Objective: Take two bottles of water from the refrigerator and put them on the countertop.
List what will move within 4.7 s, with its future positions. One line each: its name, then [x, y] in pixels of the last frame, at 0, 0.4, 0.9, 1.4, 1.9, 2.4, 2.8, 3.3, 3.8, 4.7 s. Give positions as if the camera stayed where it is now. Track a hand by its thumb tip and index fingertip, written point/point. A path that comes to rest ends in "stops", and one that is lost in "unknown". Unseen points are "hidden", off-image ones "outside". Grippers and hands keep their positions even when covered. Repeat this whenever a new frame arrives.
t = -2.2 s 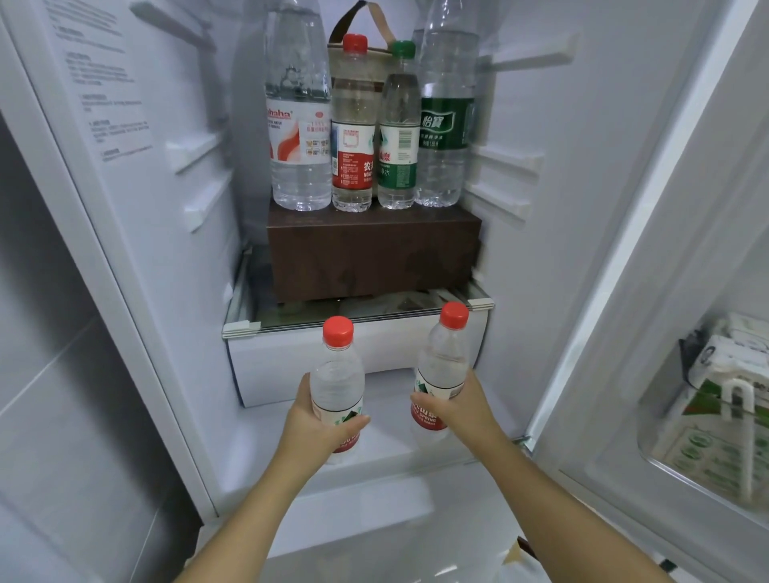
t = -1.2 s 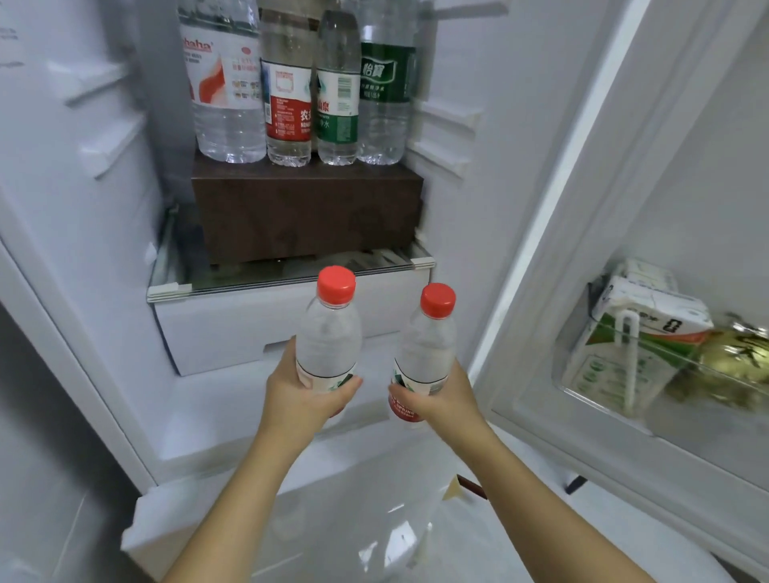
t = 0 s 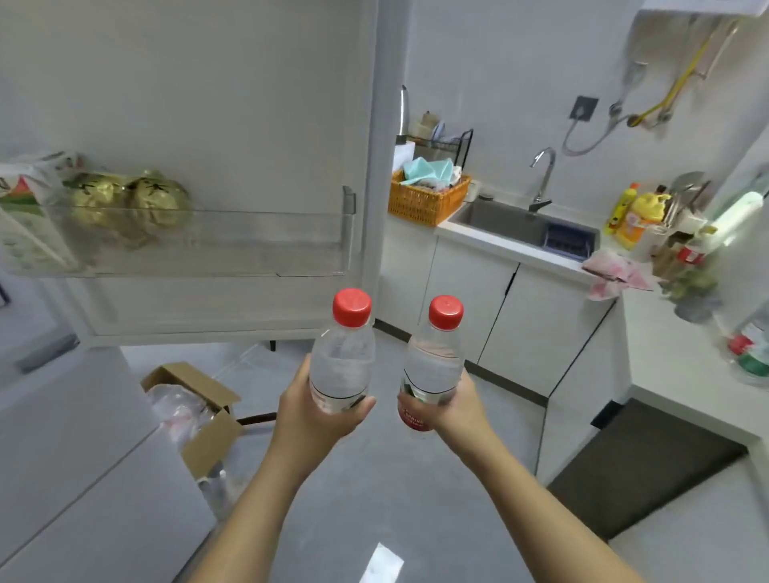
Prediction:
small red-capped water bottle: [342, 367] [435, 318] [512, 290] [666, 309] outside outside outside outside outside outside
small red-capped water bottle: [431, 364] [509, 340] [583, 334] [723, 359] outside outside outside outside outside outside
left hand: [367, 406]/[340, 390] [445, 368]/[429, 332] [512, 342]/[499, 314] [648, 360]/[627, 335] [755, 383]/[737, 355] [766, 368]/[757, 343] outside outside outside outside
right hand: [401, 399]/[420, 373] [471, 363]/[491, 348] [540, 350]/[569, 333] [673, 367]/[694, 356] outside outside outside outside outside outside

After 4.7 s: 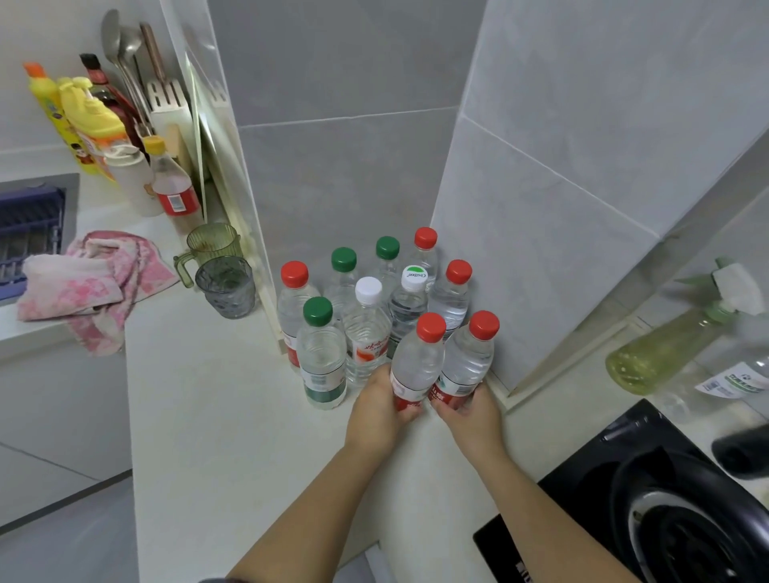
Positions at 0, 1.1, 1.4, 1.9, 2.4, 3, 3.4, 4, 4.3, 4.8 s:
small red-capped water bottle: [416, 365] [429, 356] [427, 356] [429, 357] [427, 356] [434, 355] [434, 355] [434, 355] [434, 355] hidden
small red-capped water bottle: [464, 362] [473, 343] [468, 335] [469, 334] [469, 336] [471, 337] [471, 337] [471, 337] [471, 337] hidden
left hand: [422, 406]/[405, 370] [422, 398]/[400, 384] [423, 394]/[400, 384] [428, 390]/[400, 385] [425, 392]/[399, 387] [367, 462]/[341, 393] [262, 573]/[228, 453] outside unknown
right hand: [429, 399]/[443, 375] [454, 392]/[468, 395] [450, 384]/[463, 384] [450, 383]/[462, 379] [450, 386]/[462, 376] [431, 437]/[451, 390] [344, 521]/[373, 427] outside outside unknown

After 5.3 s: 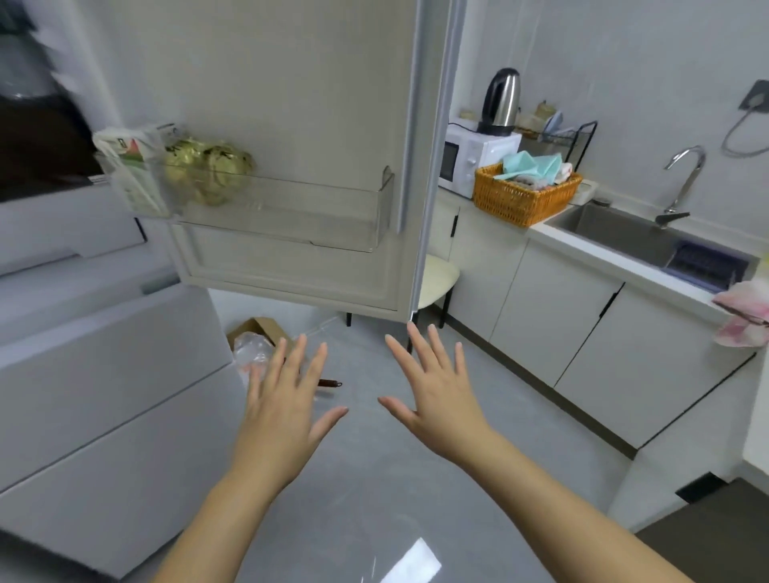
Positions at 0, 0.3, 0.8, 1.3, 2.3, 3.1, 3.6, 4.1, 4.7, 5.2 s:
left hand: [344, 395]/[321, 347] [260, 363]/[237, 326] [124, 323]/[86, 291] outside outside outside outside outside outside outside
right hand: [381, 393]/[389, 332] [294, 367]/[299, 316] [173, 326]/[164, 281] [39, 253]/[31, 209] [17, 151]/outside [17, 151]/outside outside outside outside outside

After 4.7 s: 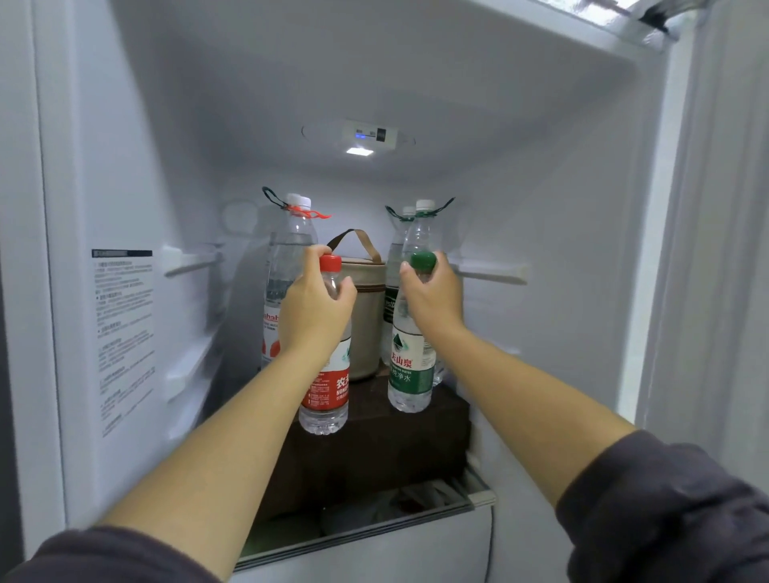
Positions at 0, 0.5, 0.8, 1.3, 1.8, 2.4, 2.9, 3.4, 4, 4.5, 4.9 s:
small red-capped water bottle: [327, 349] [325, 344] [330, 346] [337, 530] outside outside outside outside hidden hidden hidden
small green-capped water bottle: [415, 335] [413, 341] [416, 343] [438, 517] outside outside outside outside hidden hidden hidden
left hand: [346, 275]/[329, 252] [352, 340]/[310, 319] [359, 360]/[323, 338] outside/[331, 539] outside outside outside outside unknown
right hand: [404, 263]/[408, 267] [388, 344]/[413, 328] [390, 357]/[418, 334] [401, 570]/[434, 518] outside outside outside outside unknown

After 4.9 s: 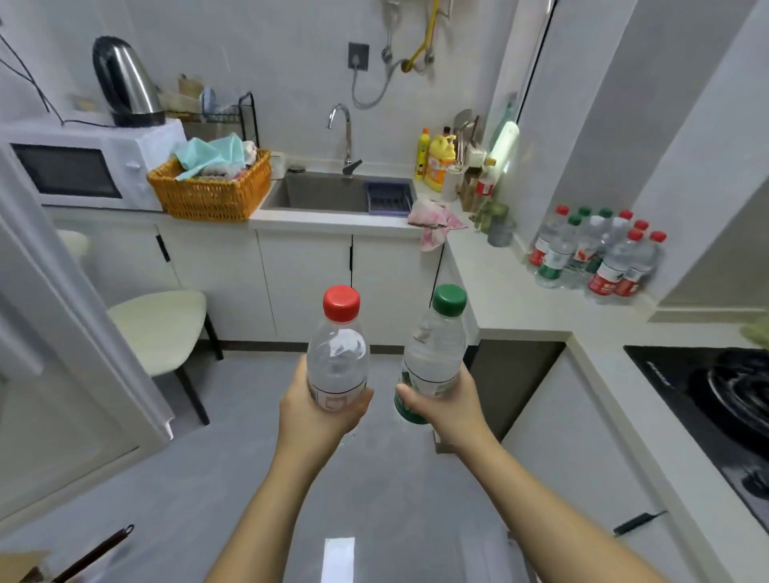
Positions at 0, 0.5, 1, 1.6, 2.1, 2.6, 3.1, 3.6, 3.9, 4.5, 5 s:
small red-capped water bottle: [338, 361] [456, 310] [538, 283] [533, 247] [539, 264] [534, 271] [557, 270] [565, 272] stops
small green-capped water bottle: [433, 355] [524, 318] [599, 286] [586, 257] [582, 269] [578, 275] [593, 271] stops
left hand: [370, 394]/[341, 364] [474, 341]/[457, 316] [553, 310]/[536, 285] [543, 266]/[531, 253] [547, 280]/[537, 267] [542, 287]/[532, 274] [563, 286]/[551, 278] [570, 287]/[554, 282] [572, 286]/[556, 283] [576, 287]/[551, 263] [578, 288]/[549, 261]
right hand: [396, 389]/[417, 354] [493, 340]/[505, 317] [573, 302]/[574, 289] [561, 275]/[576, 265] [559, 286]/[573, 275] [556, 299]/[568, 288] [570, 295]/[582, 285] [575, 298]/[592, 297] [581, 299]/[597, 303] stops

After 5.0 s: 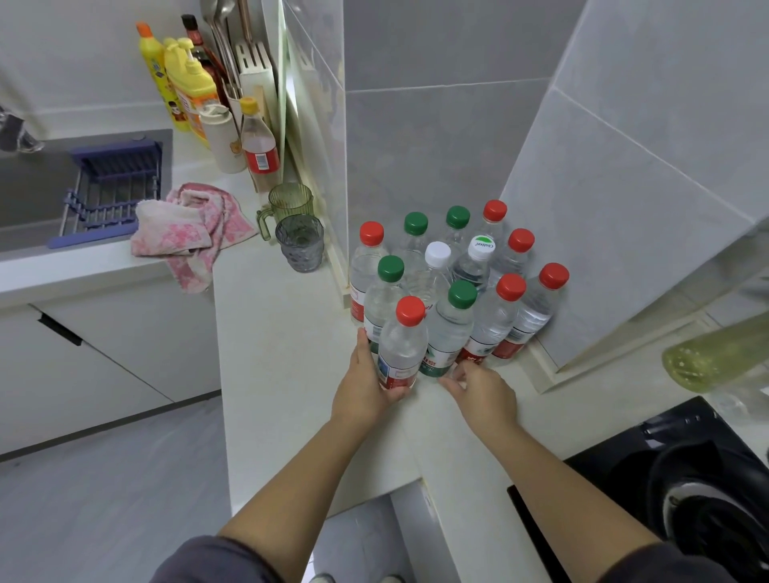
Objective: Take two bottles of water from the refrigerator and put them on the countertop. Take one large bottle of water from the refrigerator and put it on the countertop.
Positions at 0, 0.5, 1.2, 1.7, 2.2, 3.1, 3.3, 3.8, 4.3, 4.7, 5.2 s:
left hand: [420, 385]/[370, 322] [420, 384]/[376, 322] [410, 387]/[369, 323] [389, 404]/[360, 335] [300, 461]/[272, 381] outside unknown
right hand: [442, 376]/[458, 381] [459, 367]/[494, 347] [474, 363]/[497, 359] [454, 383]/[478, 369] [360, 458]/[372, 393] outside outside unknown

